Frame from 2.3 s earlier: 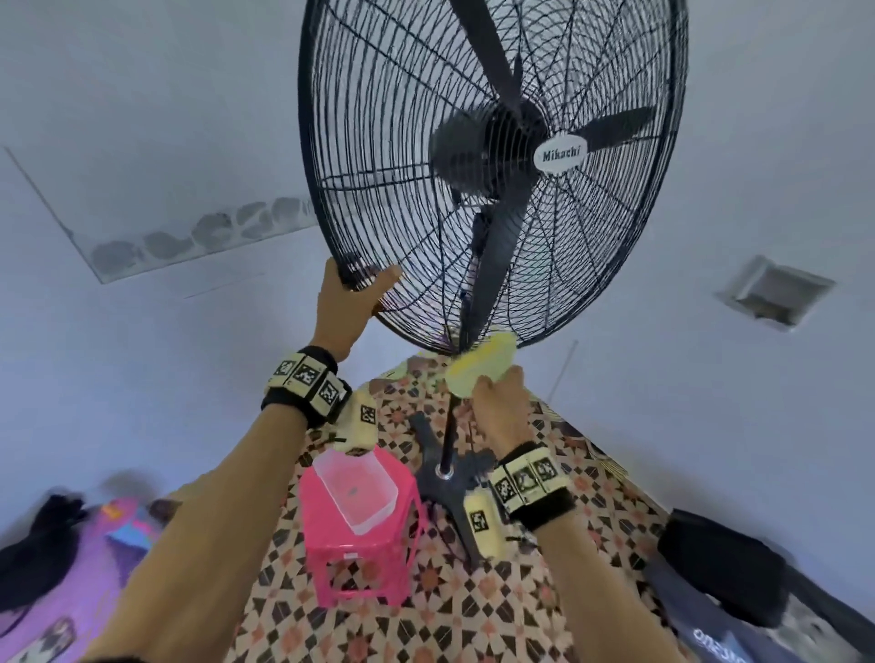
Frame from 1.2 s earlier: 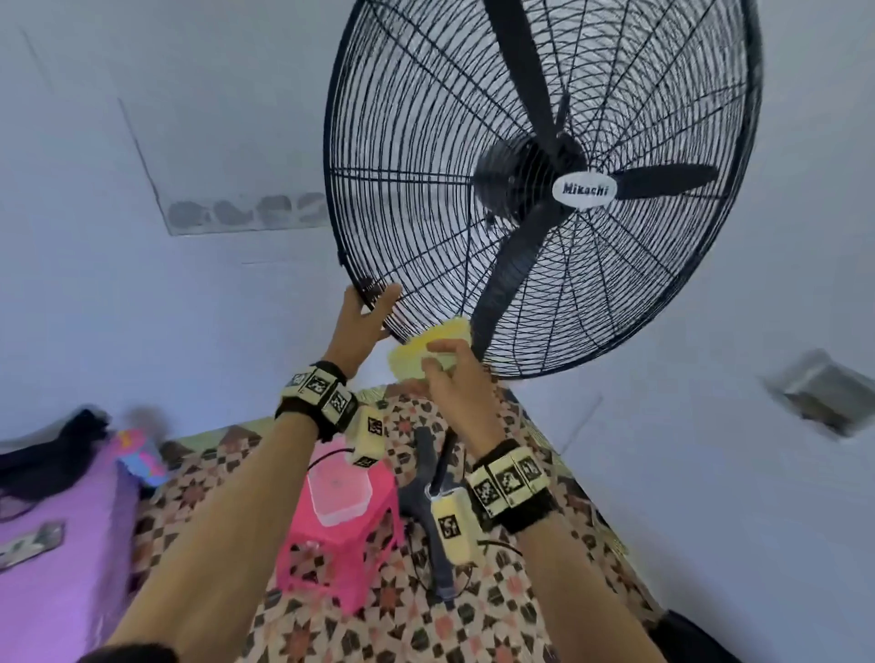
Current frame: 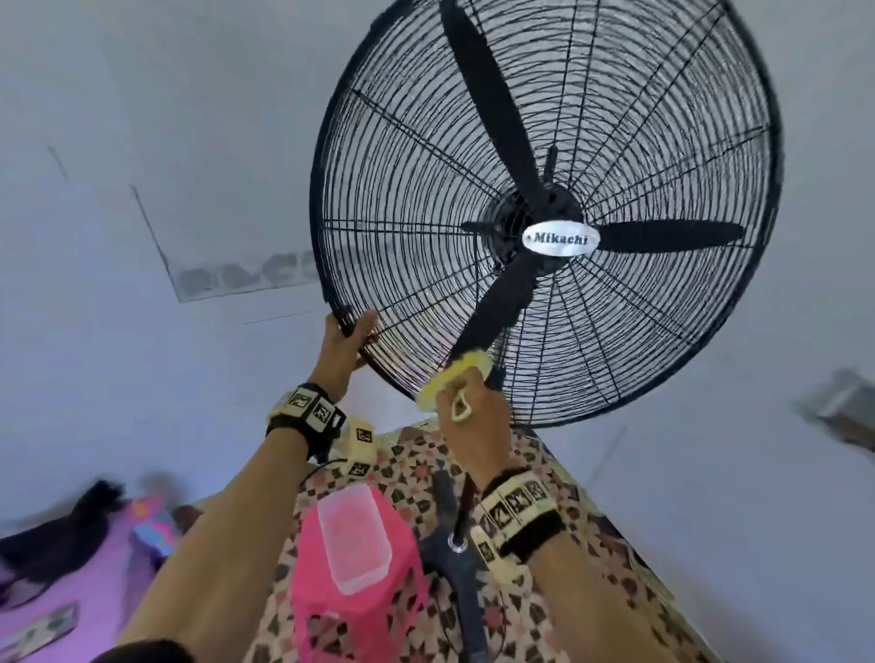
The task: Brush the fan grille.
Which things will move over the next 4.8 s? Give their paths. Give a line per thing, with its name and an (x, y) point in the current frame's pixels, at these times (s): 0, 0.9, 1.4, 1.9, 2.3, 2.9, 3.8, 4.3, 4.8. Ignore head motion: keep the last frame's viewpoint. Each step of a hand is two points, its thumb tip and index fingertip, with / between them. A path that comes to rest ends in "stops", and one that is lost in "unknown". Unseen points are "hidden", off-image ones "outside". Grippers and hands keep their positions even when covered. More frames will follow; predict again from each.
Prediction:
yellow scrub brush: (453, 379) (454, 322) (457, 314) (490, 327) (506, 314) (507, 284) (506, 280) (516, 298) (556, 284)
left hand: (375, 309)/(358, 306) (411, 337)/(357, 336) (411, 338)/(357, 336) (412, 337)/(359, 335) (414, 339)/(359, 335) (416, 341)/(359, 338) stops
right hand: (442, 384)/(448, 388) (458, 325)/(462, 329) (456, 328)/(464, 330) (480, 326)/(490, 333) (499, 311)/(505, 316) (517, 287)/(531, 256) (520, 291)/(542, 254) (533, 308)/(554, 275) (584, 284)/(604, 262)

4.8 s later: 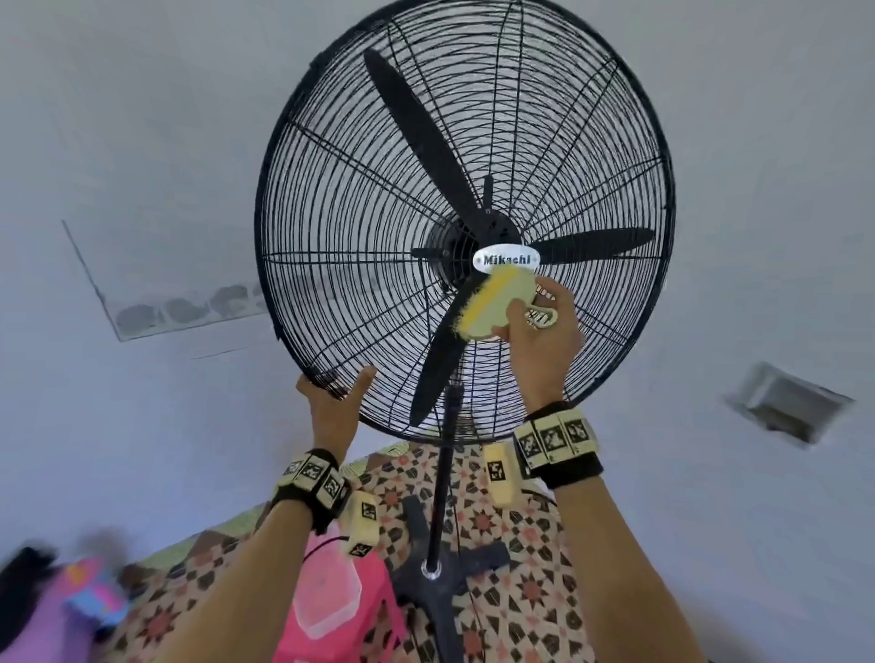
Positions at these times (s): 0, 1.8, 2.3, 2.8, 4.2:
yellow scrub brush: (496, 302) (480, 362) (453, 404) (411, 466) (389, 470)
left hand: (373, 369)/(314, 367) (406, 404)/(348, 407) (404, 405)/(381, 412) (401, 410)/(381, 410) (394, 416)/(376, 425)
right hand: (521, 301)/(537, 279) (495, 375)/(515, 344) (465, 423)/(486, 391) (425, 473)/(439, 436) (387, 495)/(388, 506)

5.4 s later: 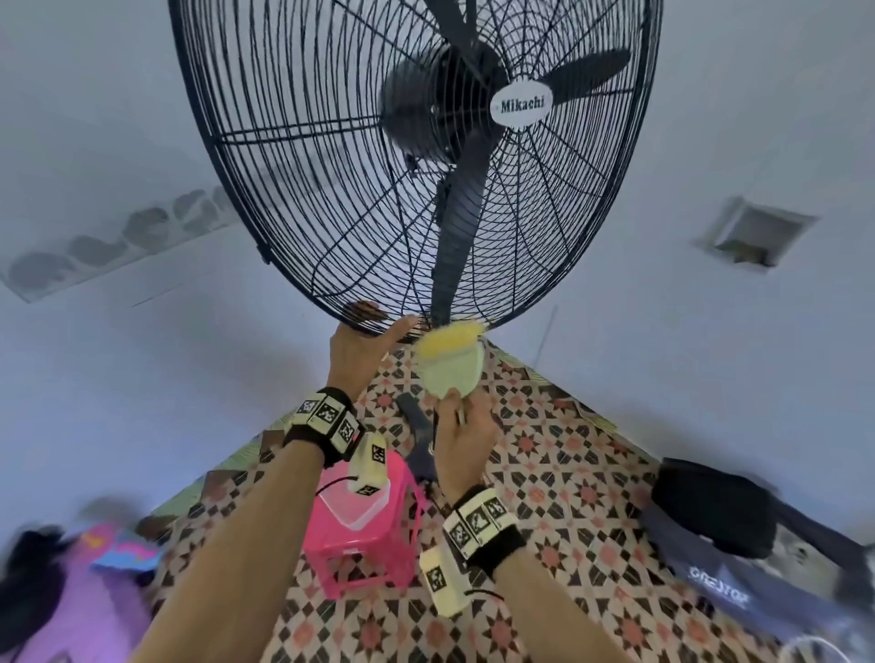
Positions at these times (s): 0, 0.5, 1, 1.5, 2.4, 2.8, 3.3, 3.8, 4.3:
yellow scrub brush: (450, 360) (512, 364) (478, 353) (523, 344) (484, 347) (460, 342) (474, 327) (482, 306) (476, 293)
left hand: (410, 316)/(385, 328) (414, 315)/(388, 321) (420, 328)/(397, 317) (416, 320)/(390, 318) (419, 322)/(390, 313) (433, 313)/(408, 315) (432, 315)/(406, 312) (428, 317)/(406, 317) (426, 314)/(406, 320)
right hand: (452, 391)/(445, 397) (514, 382)/(518, 369) (478, 376)/(471, 376) (512, 367)/(511, 363) (490, 368)/(489, 358) (480, 365)/(477, 359) (494, 345)/(493, 331) (501, 324)/(499, 309) (505, 307)/(507, 280)

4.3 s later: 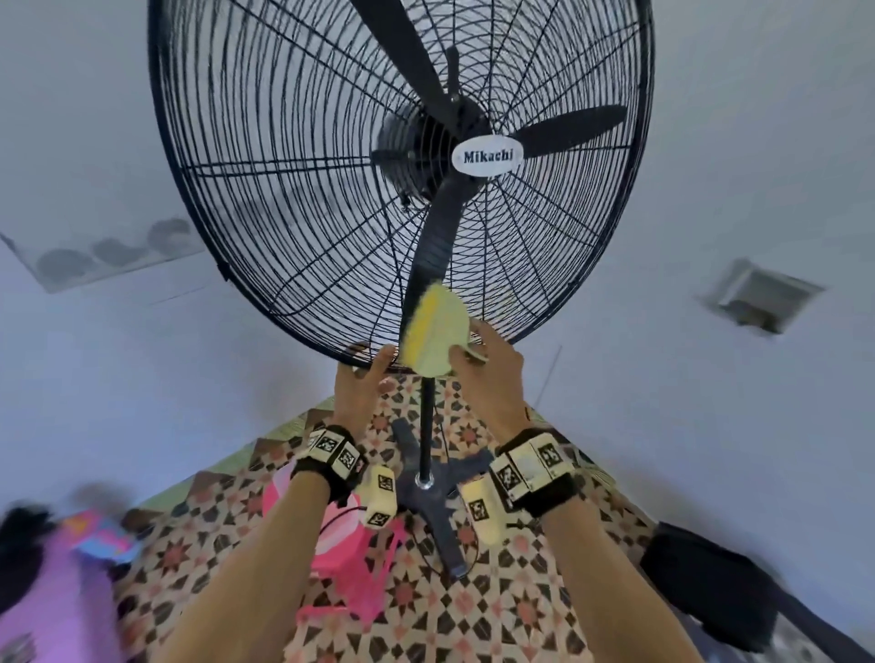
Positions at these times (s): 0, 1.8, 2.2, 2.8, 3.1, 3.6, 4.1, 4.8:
yellow scrub brush: (436, 331) (396, 298) (415, 279) (456, 279) (416, 279) (453, 266) (441, 228) (459, 210)
left hand: (390, 345)/(377, 348) (391, 345)/(369, 356) (400, 341)/(368, 357) (401, 332)/(344, 353) (403, 333)/(346, 351) (403, 338)/(354, 352) (403, 343)/(354, 355) (399, 331)/(342, 351)
right hand: (463, 347)/(470, 321) (395, 306)/(404, 304) (421, 294)/(420, 289) (455, 293)/(457, 288) (431, 295)/(430, 291) (456, 277)/(457, 272) (447, 237)/(448, 235) (470, 211)/(468, 209)

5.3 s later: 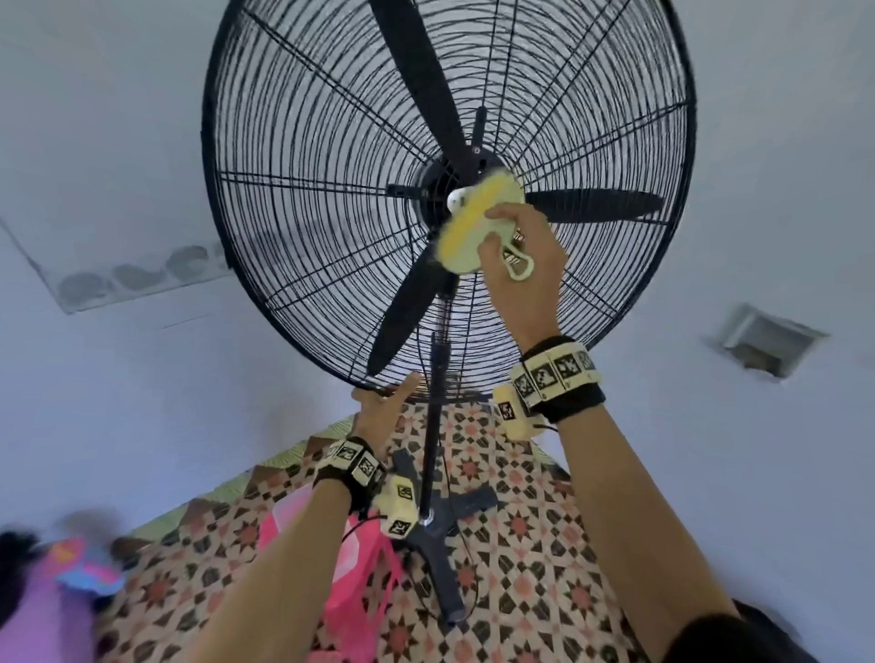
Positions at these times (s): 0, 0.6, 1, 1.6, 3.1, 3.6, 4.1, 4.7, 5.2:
yellow scrub brush: (479, 223) (486, 268) (516, 250) (483, 289) (474, 338) (474, 356) (468, 385) (463, 425) (461, 423)
left hand: (414, 376)/(363, 385) (419, 372)/(357, 388) (416, 368)/(354, 389) (420, 372)/(370, 395) (422, 379)/(393, 391) (424, 374)/(395, 391) (423, 382)/(389, 391) (423, 374)/(372, 396) (424, 373)/(388, 395)
right hand: (493, 241)/(490, 220) (495, 274)/(506, 239) (526, 251)/(540, 229) (494, 292)/(501, 256) (482, 346)/(498, 308) (479, 381)/(494, 343) (471, 410)/(485, 368) (469, 441)/(477, 403) unknown

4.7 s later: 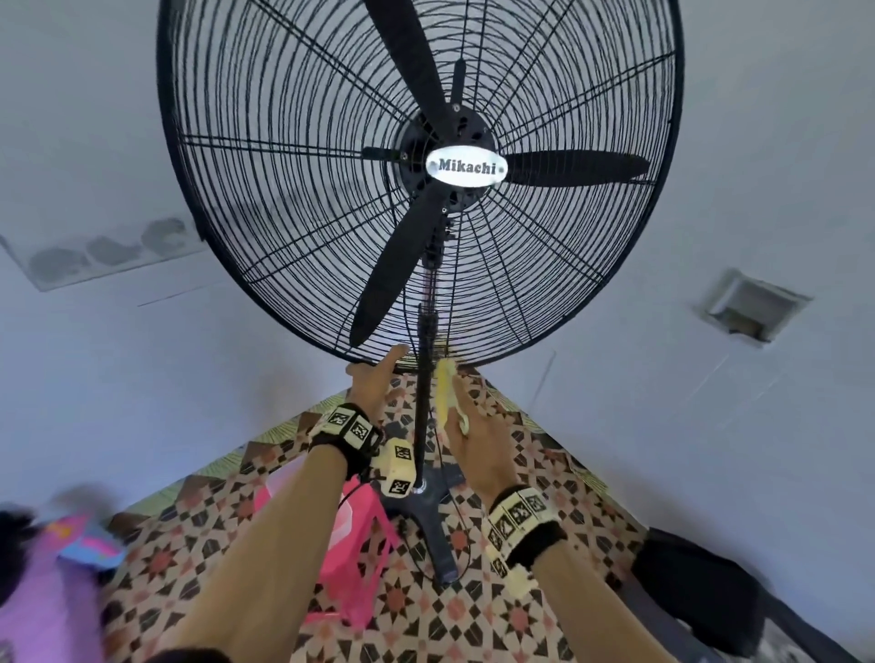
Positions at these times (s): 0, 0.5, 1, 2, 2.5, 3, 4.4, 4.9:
yellow scrub brush: (447, 392) (446, 390) (445, 388) (439, 389) (445, 391) (441, 393) (424, 416) (450, 369)
left hand: (407, 343)/(358, 367) (409, 341)/(374, 365) (409, 339)/(374, 362) (408, 340)/(365, 359) (410, 341)/(367, 359) (406, 348)/(367, 363) (406, 387)/(386, 382) (459, 381)/(439, 337)

